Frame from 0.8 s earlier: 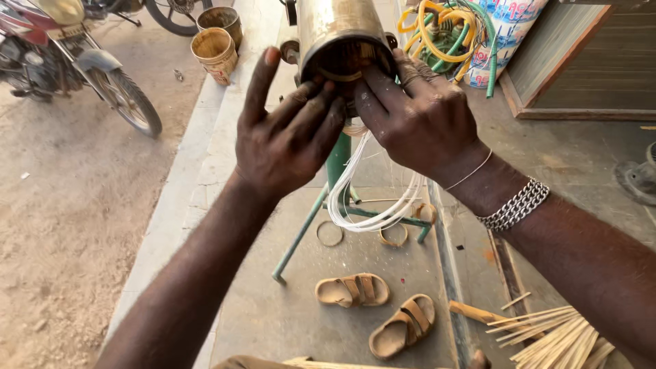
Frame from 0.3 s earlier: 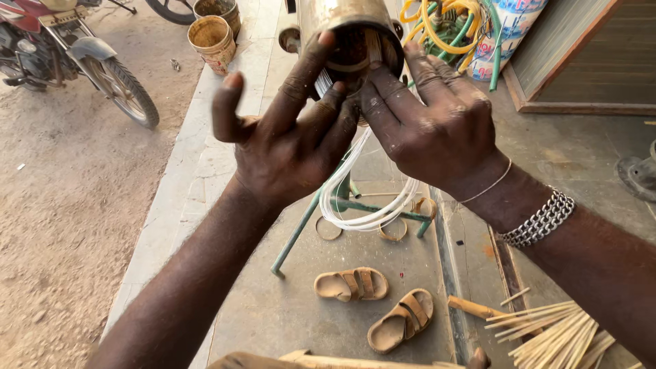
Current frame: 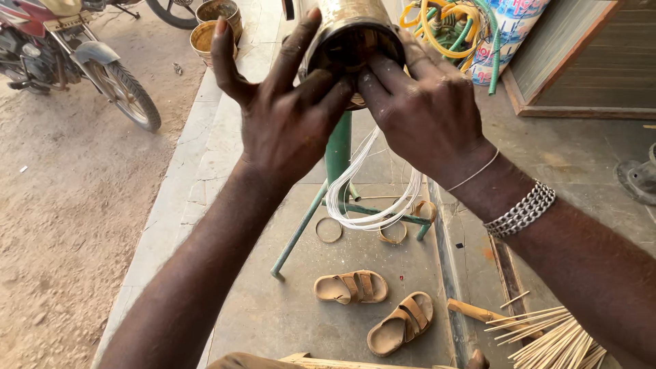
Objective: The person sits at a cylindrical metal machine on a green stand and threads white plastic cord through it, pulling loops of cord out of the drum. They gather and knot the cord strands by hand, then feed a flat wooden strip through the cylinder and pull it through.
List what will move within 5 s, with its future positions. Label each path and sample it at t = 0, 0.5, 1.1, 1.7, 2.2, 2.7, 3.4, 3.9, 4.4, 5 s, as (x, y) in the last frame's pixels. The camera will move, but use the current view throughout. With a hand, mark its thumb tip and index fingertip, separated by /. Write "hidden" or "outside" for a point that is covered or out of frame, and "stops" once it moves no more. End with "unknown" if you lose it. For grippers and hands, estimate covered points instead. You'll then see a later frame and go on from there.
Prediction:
metal cylinder drum: (348, 29) (350, 33) (342, 17) outside outside outside outside (354, 11) (392, 62) (372, 62)
white cord loops: (372, 197) (379, 208) (374, 204) (401, 230) (239, 99) stops
flat tan strip: hidden hidden hidden hidden outside outside outside (414, 142) (417, 144) (381, 157)
left hand: (333, 89)/(339, 90) (331, 86)/(340, 72) (335, 70)/(344, 69) (334, 85)/(333, 19) (309, 260)/(318, 217) (252, 91)/(254, 29) (339, 77)/(351, 4) (372, 105)/(381, 84) (342, 126)/(351, 94) (315, 116)/(313, 106)
right hand: (376, 89)/(365, 68) (393, 85)/(379, 79) (372, 82)/(367, 67) (403, 59)/(404, 18) (459, 170)/(479, 145) (413, 290)/(407, 252) (413, 228)/(419, 192) (427, 143)/(404, 103) (423, 101)/(410, 84) (418, 118)/(408, 112)

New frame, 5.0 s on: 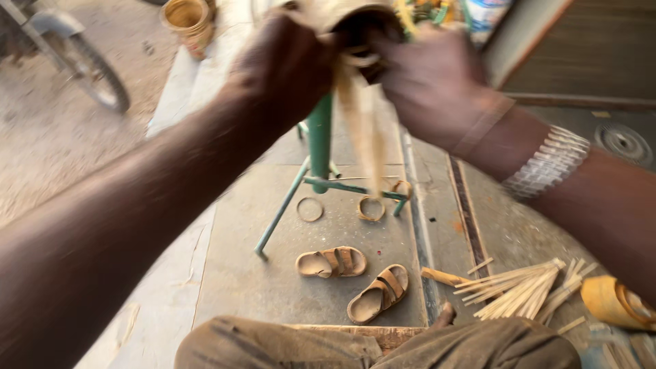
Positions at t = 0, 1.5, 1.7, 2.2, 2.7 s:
metal cylinder drum: (354, 23) outside outside outside outside
flat tan strip: (361, 123) (382, 130) (389, 114) (355, 141) (372, 123)
left hand: (299, 76)/(297, 68) (325, 99)/(338, 91) (339, 84)/(353, 91) (365, 68)/(365, 47) (375, 64)/(377, 41)
right hand: (395, 78)/(387, 73) (419, 112)/(413, 106) (405, 65)/(421, 65) (405, 52)/(416, 58) (389, 45)/(404, 67)

